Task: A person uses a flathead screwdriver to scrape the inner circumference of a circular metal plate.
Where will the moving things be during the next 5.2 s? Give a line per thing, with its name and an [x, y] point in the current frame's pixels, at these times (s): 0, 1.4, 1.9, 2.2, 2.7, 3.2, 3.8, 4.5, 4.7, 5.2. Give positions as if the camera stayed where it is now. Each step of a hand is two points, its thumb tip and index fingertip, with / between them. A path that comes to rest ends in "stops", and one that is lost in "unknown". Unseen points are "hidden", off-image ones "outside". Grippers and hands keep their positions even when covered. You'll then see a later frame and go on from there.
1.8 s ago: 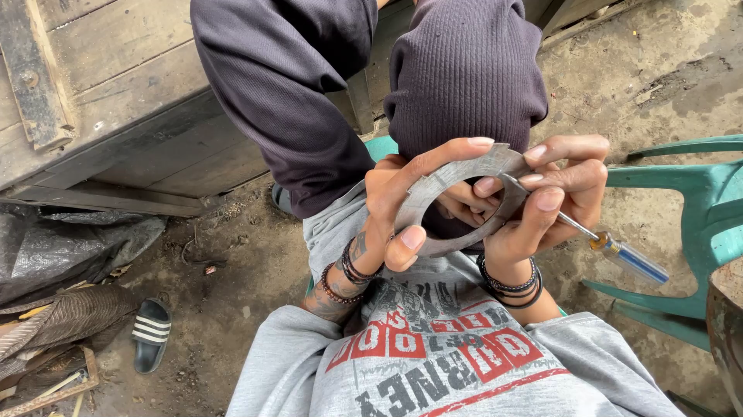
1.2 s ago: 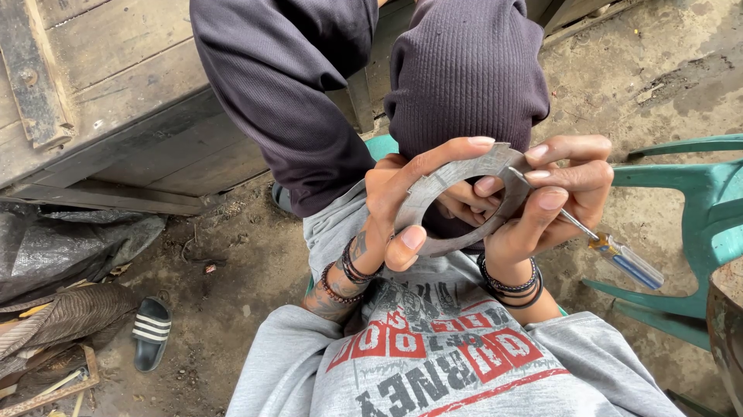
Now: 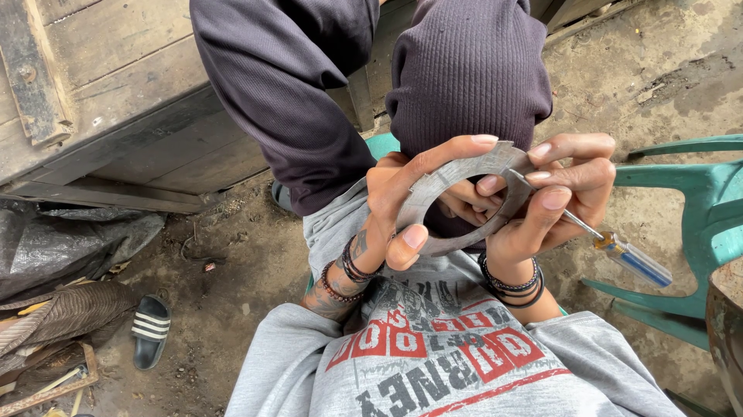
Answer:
left hand: [431, 228]/[483, 141] [430, 225]/[481, 141] [430, 227]/[482, 141] [437, 224]/[496, 136] [480, 221]/[421, 235] [449, 215]/[444, 169] [430, 213]/[481, 142] [434, 209]/[474, 146] [434, 212]/[462, 153] [452, 219]/[430, 209]
right hand: [562, 188]/[536, 186] [561, 192]/[542, 182] [560, 189]/[538, 183] [574, 185]/[552, 178] [560, 184]/[539, 181] [562, 185]/[541, 179] [561, 187]/[538, 178] [565, 190]/[539, 178] [564, 188]/[533, 181] [564, 190]/[534, 182]

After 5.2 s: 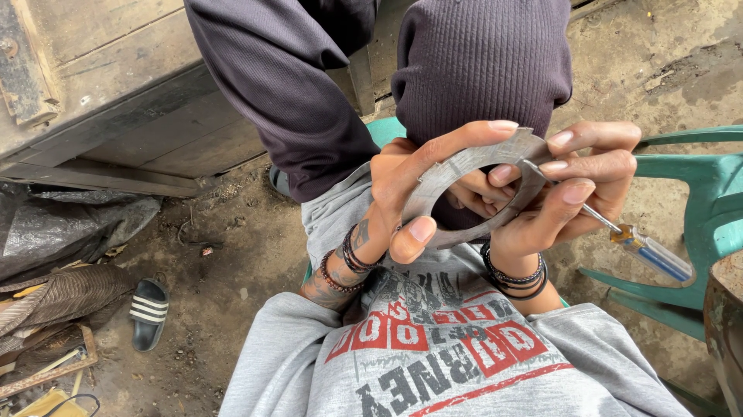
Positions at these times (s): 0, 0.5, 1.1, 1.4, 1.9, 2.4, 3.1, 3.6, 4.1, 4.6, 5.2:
left hand: [464, 211]/[443, 201] [480, 213]/[433, 224] [499, 214]/[435, 228] [466, 207]/[457, 168] [485, 216]/[439, 225] [473, 212]/[443, 215] [446, 214]/[501, 128] [446, 203]/[498, 126] [487, 214]/[435, 229] [446, 205]/[478, 136] [446, 206]/[473, 141]

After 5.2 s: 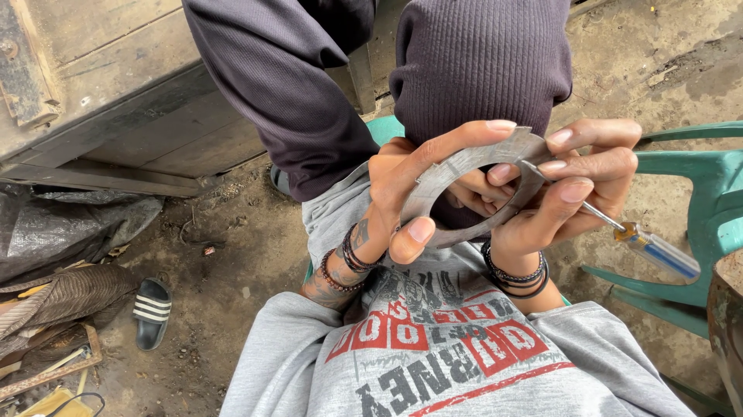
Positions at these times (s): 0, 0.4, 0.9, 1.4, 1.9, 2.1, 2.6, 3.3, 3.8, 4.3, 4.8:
left hand: [445, 206]/[472, 139] [463, 208]/[441, 195] [448, 201]/[483, 127] [444, 205]/[494, 124] [478, 213]/[437, 225] [461, 210]/[453, 174] [520, 205]/[431, 232] [444, 205]/[491, 129] [497, 218]/[435, 232] [512, 213]/[435, 231] [502, 214]/[435, 231]

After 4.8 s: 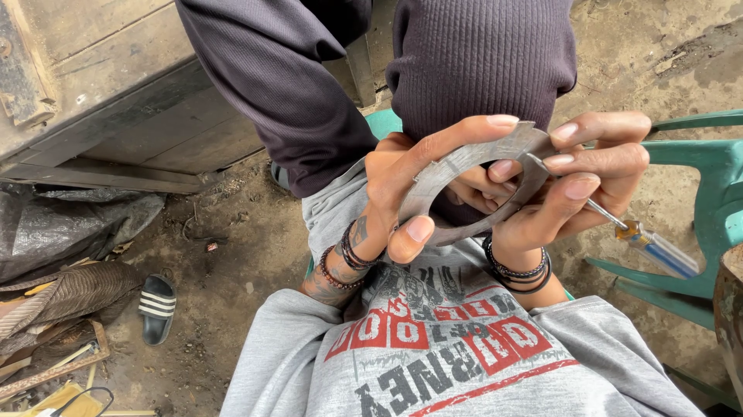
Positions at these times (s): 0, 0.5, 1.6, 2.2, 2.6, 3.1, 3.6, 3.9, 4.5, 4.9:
left hand: [502, 212]/[433, 230] [511, 206]/[432, 231] [439, 203]/[489, 126] [442, 201]/[482, 131] [511, 208]/[432, 228] [494, 211]/[434, 232] [501, 206]/[432, 229] [450, 198]/[479, 128] [497, 212]/[432, 231] [445, 203]/[455, 155]

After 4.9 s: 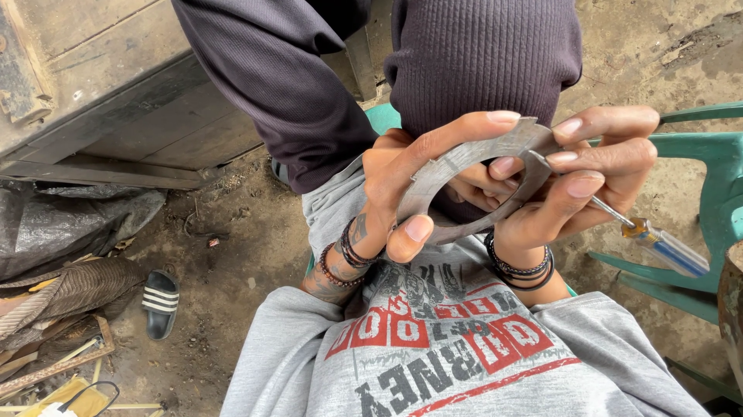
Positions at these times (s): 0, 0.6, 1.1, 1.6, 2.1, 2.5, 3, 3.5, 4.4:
left hand: [445, 200]/[456, 151] [510, 180]/[425, 227] [501, 194]/[429, 232] [499, 206]/[429, 233] [504, 199]/[431, 231] [441, 204]/[464, 140] [514, 193]/[426, 229] [509, 198]/[429, 230] [494, 204]/[430, 231]

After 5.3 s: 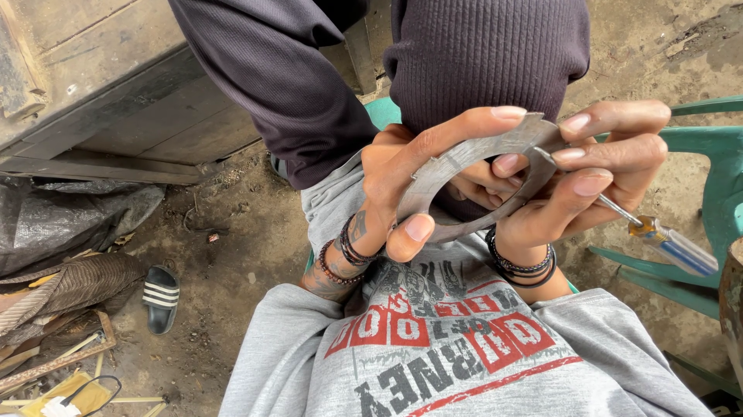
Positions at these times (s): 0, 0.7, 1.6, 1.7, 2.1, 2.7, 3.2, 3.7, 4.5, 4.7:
left hand: [442, 193]/[495, 113] [517, 181]/[429, 232] [442, 195]/[500, 111] [451, 190]/[489, 113] [507, 204]/[433, 236] [477, 202]/[438, 198] [534, 187]/[435, 202] [515, 177]/[434, 201] [535, 177]/[424, 217] [526, 175]/[423, 216]

